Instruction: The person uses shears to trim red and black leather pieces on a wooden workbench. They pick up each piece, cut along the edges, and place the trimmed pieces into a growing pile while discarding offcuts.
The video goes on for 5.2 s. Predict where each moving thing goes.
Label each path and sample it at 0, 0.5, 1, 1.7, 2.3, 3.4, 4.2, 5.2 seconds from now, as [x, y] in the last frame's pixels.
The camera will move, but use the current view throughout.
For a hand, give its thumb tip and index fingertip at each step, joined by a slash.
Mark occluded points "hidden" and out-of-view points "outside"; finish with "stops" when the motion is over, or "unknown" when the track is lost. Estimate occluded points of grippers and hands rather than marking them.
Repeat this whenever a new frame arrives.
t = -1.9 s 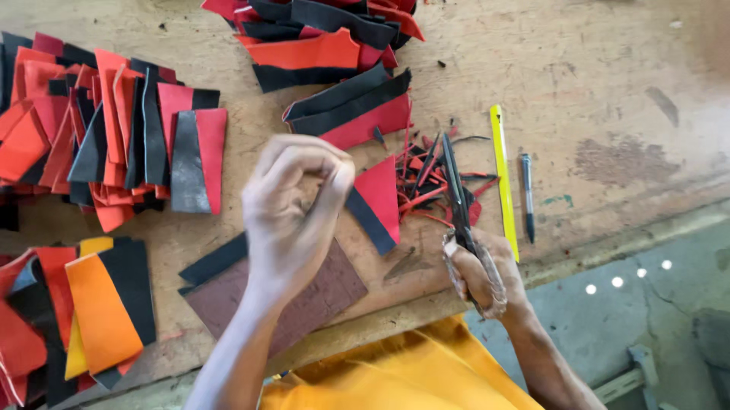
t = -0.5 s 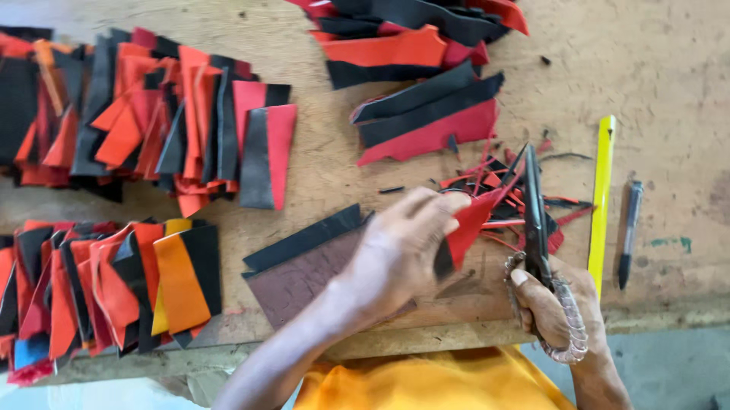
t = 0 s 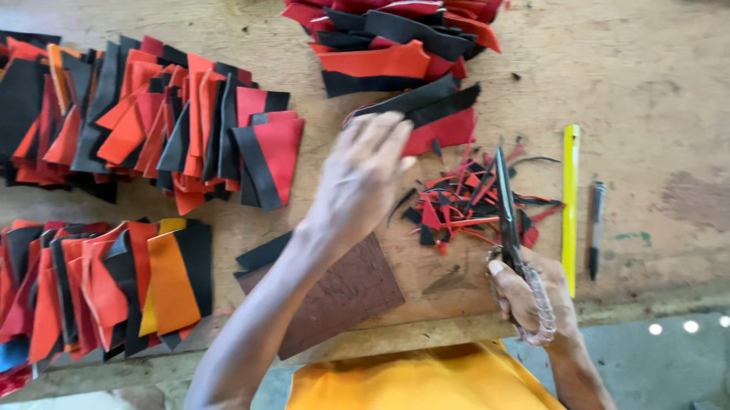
large shears with wrapped handle: [512, 248] [518, 245] [525, 266] [491, 256] stops
long red and black leather piece: [433, 122] [452, 122] [425, 175] [408, 210] [406, 205] [419, 207] [409, 217] [412, 222]
left hand: [411, 164]/[407, 124] [422, 129]/[437, 118] [445, 162]/[447, 155] [459, 189]/[465, 175] [458, 180]/[462, 175] [455, 162]/[463, 165] [449, 175]/[462, 143] [455, 187]/[467, 149]
right hand: [496, 266]/[493, 272] [499, 264]/[495, 271] [506, 296]/[506, 296] [475, 284]/[486, 281] [477, 276]/[482, 279] [479, 278]/[478, 285] [476, 278]/[477, 283] [481, 271]/[479, 283]

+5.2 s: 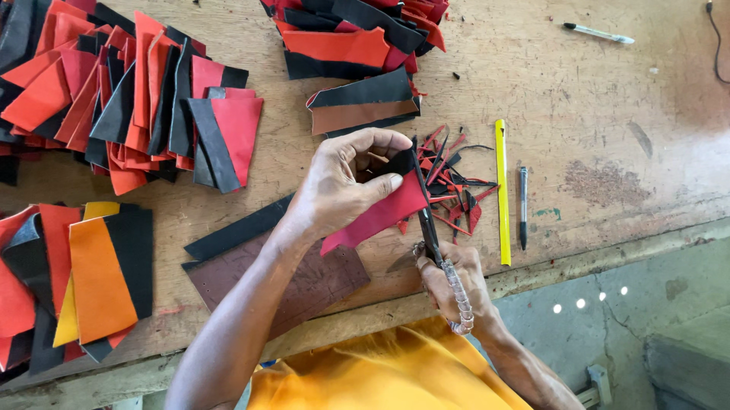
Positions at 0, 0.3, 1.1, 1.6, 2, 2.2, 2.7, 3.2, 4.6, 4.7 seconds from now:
large shears with wrapped handle: [432, 241] [430, 240] [440, 235] [436, 240] [442, 237] [448, 233] [446, 236] [427, 234] [420, 223] [422, 222]
long red and black leather piece: [379, 202] [375, 198] [386, 214] [388, 216] [393, 214] [430, 153] [379, 108] [370, 119] [370, 111] [371, 106]
left hand: [399, 180]/[408, 145] [396, 167]/[404, 168] [410, 185]/[417, 184] [414, 182]/[420, 188] [414, 187]/[419, 175] [371, 142]/[376, 117] [393, 158]/[386, 127] [396, 164]/[378, 119] [396, 156]/[380, 106] [397, 156]/[381, 104]
right hand: [422, 260]/[420, 272] [420, 260]/[426, 279] [427, 251]/[427, 253] [428, 259]/[425, 264] [429, 259]/[425, 264] [431, 249]/[431, 258] [432, 262]/[433, 263] [416, 258]/[423, 260] [408, 242]/[413, 253] [411, 241]/[414, 252]

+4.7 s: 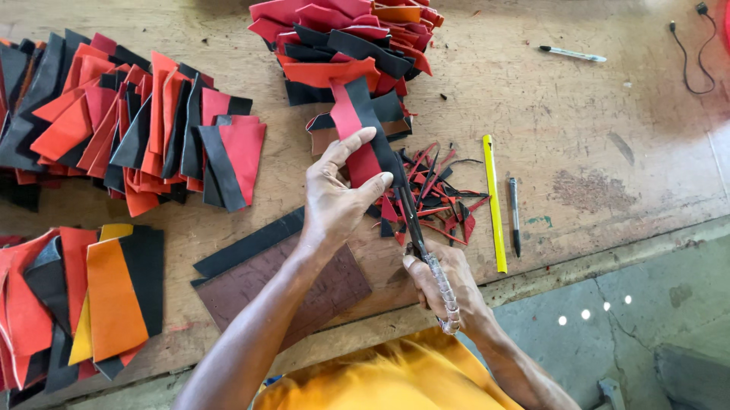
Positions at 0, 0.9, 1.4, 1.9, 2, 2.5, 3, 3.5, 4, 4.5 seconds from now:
large shears with wrapped handle: [416, 239] [416, 238] [421, 235] [421, 235] [420, 235] [419, 235] [425, 229] [434, 236] [430, 235] [426, 225]
long red and black leather piece: [364, 133] [361, 135] [371, 136] [372, 139] [372, 140] [374, 137] [387, 141] [388, 156] [397, 186] [395, 187]
left hand: [390, 178]/[373, 132] [388, 180]/[372, 135] [396, 186]/[385, 142] [396, 186]/[383, 143] [397, 186]/[385, 143] [398, 185]/[386, 142] [411, 195]/[400, 147] [396, 190]/[390, 145] [403, 188]/[396, 151] [405, 190]/[396, 146]
right hand: [407, 257]/[410, 268] [409, 259]/[411, 273] [408, 253]/[407, 257] [410, 252]/[402, 253] [412, 254]/[402, 253] [407, 255]/[405, 260] [414, 244]/[408, 248] [417, 256]/[422, 267] [418, 259]/[417, 264] [413, 253]/[404, 242]

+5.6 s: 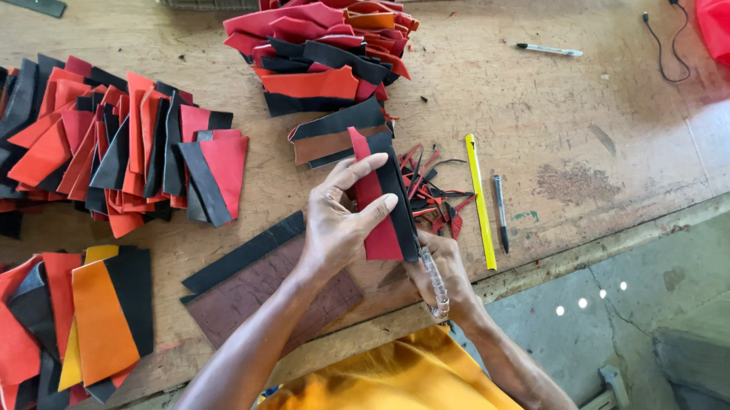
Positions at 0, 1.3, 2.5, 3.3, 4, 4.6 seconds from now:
large shears with wrapped handle: [417, 233] [419, 210] [426, 264] stops
long red and black leather piece: [383, 196] [394, 207] [360, 238] stops
left hand: [394, 200]/[386, 159] [407, 215]/[400, 164] [389, 215]/[393, 212] [387, 212]/[391, 209] [387, 207]/[394, 206] [388, 205]/[393, 210]
right hand: [401, 248]/[390, 242] [402, 224]/[390, 214] [422, 293]/[425, 293] [415, 289]/[423, 290] [419, 280]/[423, 289] [419, 287]/[425, 299]

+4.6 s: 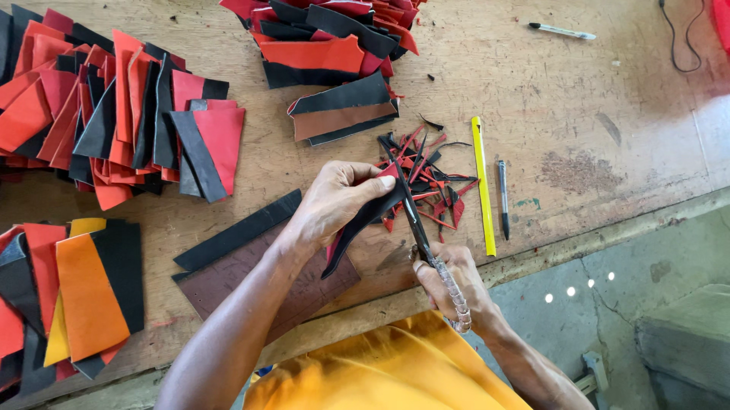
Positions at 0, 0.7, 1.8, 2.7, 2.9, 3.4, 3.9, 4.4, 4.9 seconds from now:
large shears with wrapped handle: [422, 243] [421, 242] [429, 246] [442, 232] [433, 241] [413, 236] [411, 231] stops
long red and black leather piece: [360, 216] [363, 218] [379, 237] [382, 125] [361, 129] stops
left hand: [393, 181]/[398, 187] [393, 182]/[398, 191] [411, 210]/[414, 221] [371, 162]/[349, 138] [379, 168]/[361, 133] [377, 166]/[368, 141] [378, 170]/[368, 146] stops
right hand: [419, 267]/[424, 279] [422, 269]/[425, 280] [422, 269]/[425, 276] [429, 258]/[426, 264] [423, 266]/[425, 269] [404, 261]/[406, 263] [402, 257]/[402, 261] stops

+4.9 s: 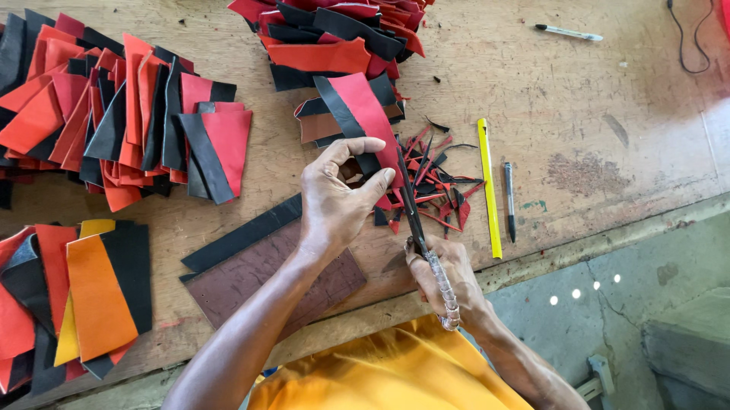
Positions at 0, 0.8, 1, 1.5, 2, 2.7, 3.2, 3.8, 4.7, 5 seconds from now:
large shears with wrapped handle: [417, 232] [420, 226] [419, 225] [420, 222] stops
long red and black leather piece: [364, 132] [372, 133] [371, 132] [375, 133] [379, 134] [386, 140] [387, 138] [386, 140] [393, 147] [394, 147]
left hand: [390, 172]/[381, 147] [396, 175]/[390, 153] [395, 175]/[389, 153] [398, 176]/[395, 156] [399, 177]/[397, 154] [397, 174]/[395, 143] [403, 180]/[401, 140] [403, 184]/[401, 143] [407, 189]/[408, 148] [407, 189]/[408, 148]
right hand: [412, 255]/[411, 263] [411, 254]/[413, 253] [411, 251]/[413, 251] [411, 248]/[413, 244] [409, 243]/[409, 246] [411, 247]/[406, 254] [416, 244]/[411, 243] [417, 244]/[410, 250] stops

